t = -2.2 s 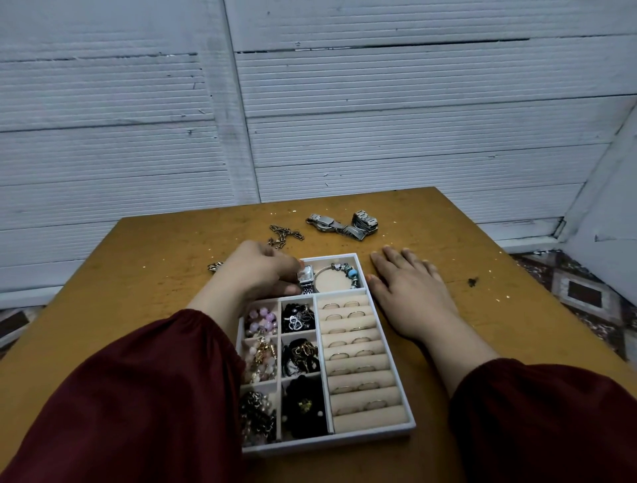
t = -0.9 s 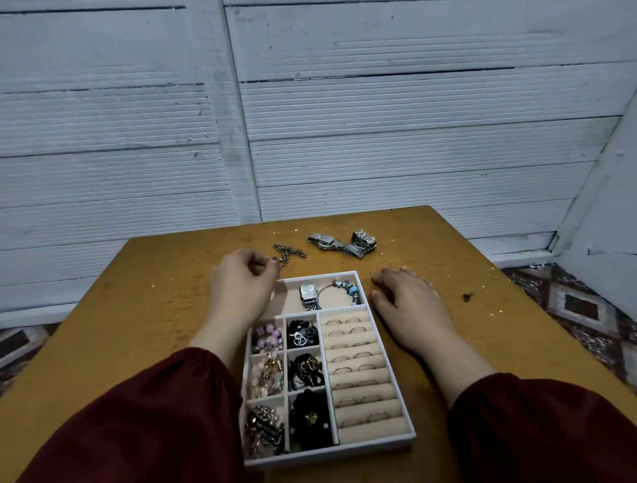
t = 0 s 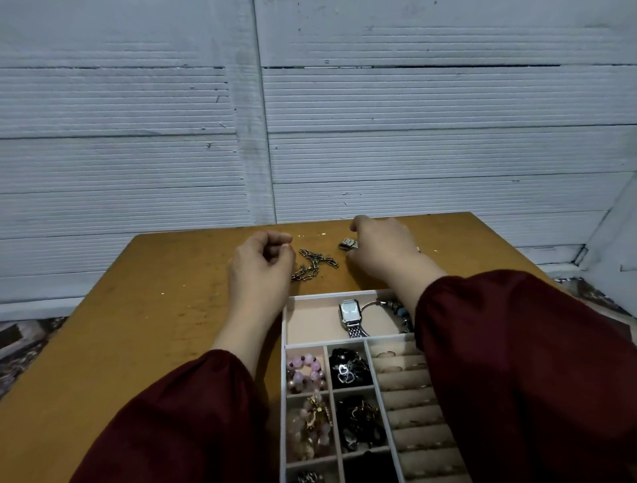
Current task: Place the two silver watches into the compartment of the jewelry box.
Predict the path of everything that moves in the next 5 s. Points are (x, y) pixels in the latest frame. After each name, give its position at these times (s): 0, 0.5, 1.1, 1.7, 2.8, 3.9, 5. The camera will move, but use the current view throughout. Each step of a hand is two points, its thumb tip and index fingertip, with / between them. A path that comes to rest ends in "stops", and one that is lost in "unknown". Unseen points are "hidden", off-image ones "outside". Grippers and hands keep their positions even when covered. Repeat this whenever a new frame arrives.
silver watch with dark dial: (348, 244) (346, 246) (337, 241) (331, 237) (330, 241) (326, 212) (329, 286)
silver watch with white dial: (405, 249) (405, 249) (405, 249) (405, 249) (389, 255) (430, 225) (445, 262)
left hand: (287, 246)/(293, 240) (287, 245)/(294, 238) (353, 247)/(328, 231) (349, 241)/(325, 235) (354, 244)/(325, 236) (328, 209)/(320, 200) (320, 279)/(326, 277)
right hand: (351, 247)/(356, 226) (343, 259)/(357, 230) (334, 228)/(344, 216) (410, 232)/(415, 223) (393, 238)/(394, 244) (425, 213)/(440, 217) (440, 247)/(446, 245)

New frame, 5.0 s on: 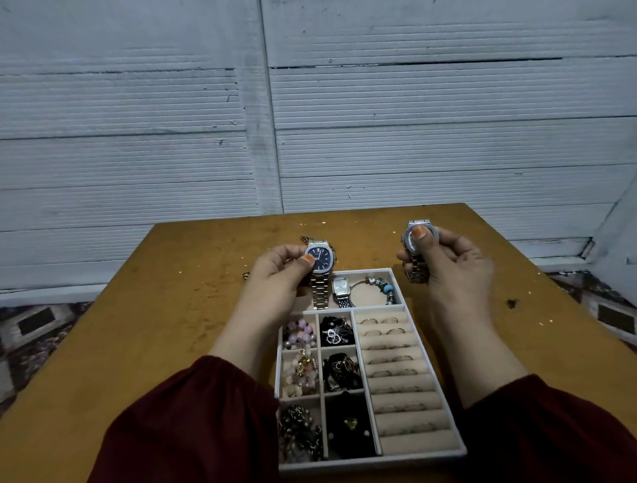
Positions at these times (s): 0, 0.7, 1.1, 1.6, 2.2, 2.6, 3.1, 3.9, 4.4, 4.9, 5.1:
silver watch with dark dial: (320, 263) (316, 260) (312, 263) (310, 255) (330, 226) (343, 228) (339, 234) (346, 251) (339, 248) (343, 255) (346, 255)
silver watch with white dial: (420, 242) (421, 241) (420, 241) (420, 255) hidden hidden hidden hidden hidden hidden hidden
left hand: (312, 257)/(317, 254) (306, 252)/(310, 247) (304, 254)/(306, 258) (302, 248)/(307, 244) (316, 224)/(321, 218) (314, 221)/(334, 218) (305, 228)/(329, 226) (342, 231)/(326, 223) (345, 225)/(326, 205) (362, 241)/(351, 223) (369, 248)/(364, 242)
right hand: (415, 228)/(422, 227) (417, 228)/(423, 226) (416, 227)/(421, 226) (414, 249)/(415, 245) (383, 237)/(376, 227) (384, 243)/(372, 221) (376, 248)/(378, 231) (382, 247)/(380, 233) (350, 259)/(358, 244) (366, 250)/(374, 235) (364, 255)/(384, 231)

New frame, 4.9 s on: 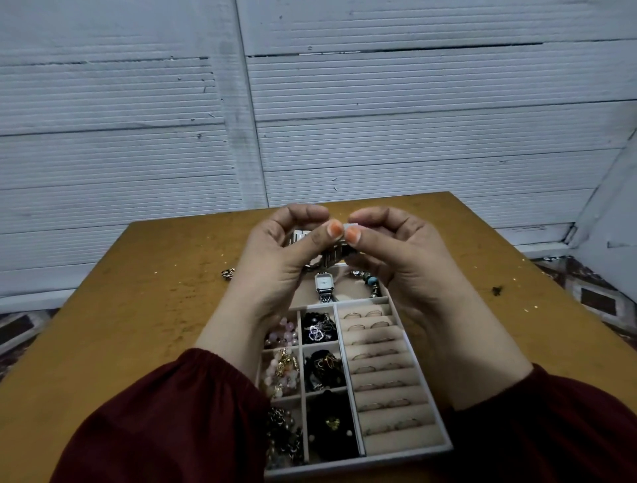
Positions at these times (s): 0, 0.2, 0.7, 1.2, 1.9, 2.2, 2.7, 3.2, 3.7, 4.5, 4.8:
silver watch with dark dial: (320, 247) (324, 247) (320, 252) (329, 231) (332, 230) (325, 229) (323, 237) (323, 241) (308, 238) (298, 274) (302, 277)
silver watch with white dial: hidden hidden hidden hidden hidden hidden (413, 251) (416, 251) (376, 222) (362, 223) (365, 222)
left hand: (339, 231)/(328, 214) (347, 239)/(342, 233) (345, 257)/(334, 244) (317, 250)/(327, 209) (329, 235)/(322, 209) (325, 231)/(328, 221) (325, 236)/(316, 225) (326, 240)/(314, 232) (309, 238)/(297, 233) (295, 272)/(285, 266) (299, 270)/(294, 271)
right hand: (343, 241)/(352, 225) (343, 247)/(363, 221) (339, 259)/(352, 233) (356, 221)/(353, 219) (337, 239)/(337, 229) (341, 248)/(329, 232) (417, 250)/(440, 240) (399, 259)/(420, 244) (355, 231)/(382, 204) (339, 236)/(367, 204) (342, 235)/(368, 203)

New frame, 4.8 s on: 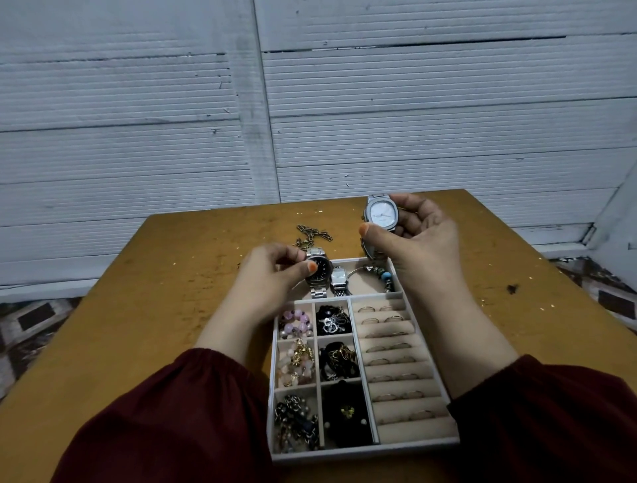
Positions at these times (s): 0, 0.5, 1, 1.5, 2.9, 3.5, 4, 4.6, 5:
silver watch with white dial: (381, 217) (386, 216) (386, 217) (386, 218) (385, 218) (362, 220) (301, 226) (280, 258) (278, 264)
left hand: (314, 264)/(309, 265) (303, 268)/(301, 270) (306, 270)/(305, 274) (324, 259)/(313, 267) (310, 244)/(304, 278) (276, 235)/(287, 260) (253, 286)/(236, 269) stops
right hand: (359, 230)/(385, 199) (364, 228)/(392, 199) (364, 229)/(391, 199) (363, 230)/(390, 200) (362, 231)/(389, 200) (341, 236)/(367, 196) (300, 215)/(311, 199) (278, 253)/(280, 242) (278, 259)/(281, 249)

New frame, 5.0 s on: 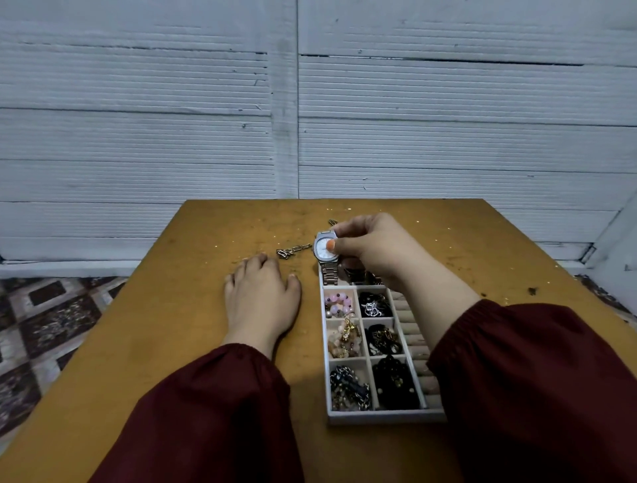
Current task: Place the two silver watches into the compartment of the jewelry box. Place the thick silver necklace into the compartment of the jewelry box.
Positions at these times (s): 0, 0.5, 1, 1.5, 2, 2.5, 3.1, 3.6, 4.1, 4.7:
silver watch with white dial: (326, 251) (323, 254) (329, 260) (329, 266) stops
thick silver chain necklace: (298, 249) (298, 249) (298, 249) (298, 249) (298, 249) (298, 249) (298, 249) (298, 249) (306, 242) (333, 221)
right hand: (326, 247)/(330, 237) (323, 248)/(319, 241) (322, 245)/(330, 245) (323, 249)/(334, 253) (325, 278)/(331, 256) (324, 276)/(325, 246) (322, 251)/(331, 247) (332, 229)/(326, 223) (336, 235)/(339, 225) (353, 198)/(351, 203)

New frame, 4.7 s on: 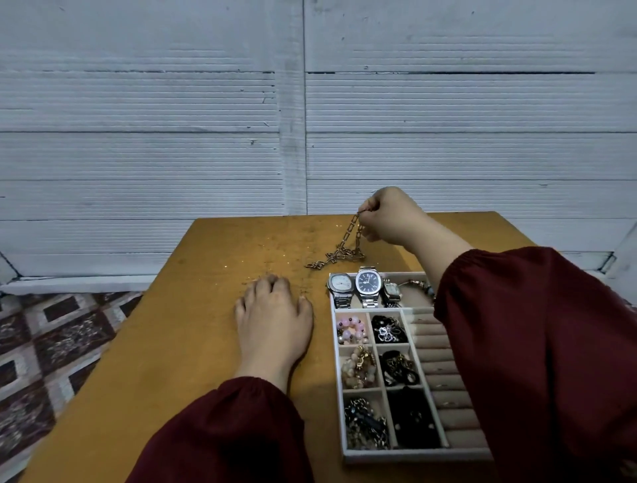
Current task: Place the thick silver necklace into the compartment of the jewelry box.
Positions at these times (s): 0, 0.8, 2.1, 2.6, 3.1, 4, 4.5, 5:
thick silver chain necklace: (344, 247) (367, 223) (486, 141) (520, 166) (481, 211) (446, 273) (434, 298) (429, 299)
left hand: (302, 291)/(285, 274) (296, 288)/(288, 275) (298, 295)/(307, 277) stops
right hand: (363, 217)/(361, 222) (385, 167)/(383, 160) (515, 23)/(533, 7) (524, 58)/(538, 48) (490, 114)/(504, 105) (452, 223)/(463, 216) (429, 264)/(433, 256) (410, 276)/(416, 276)

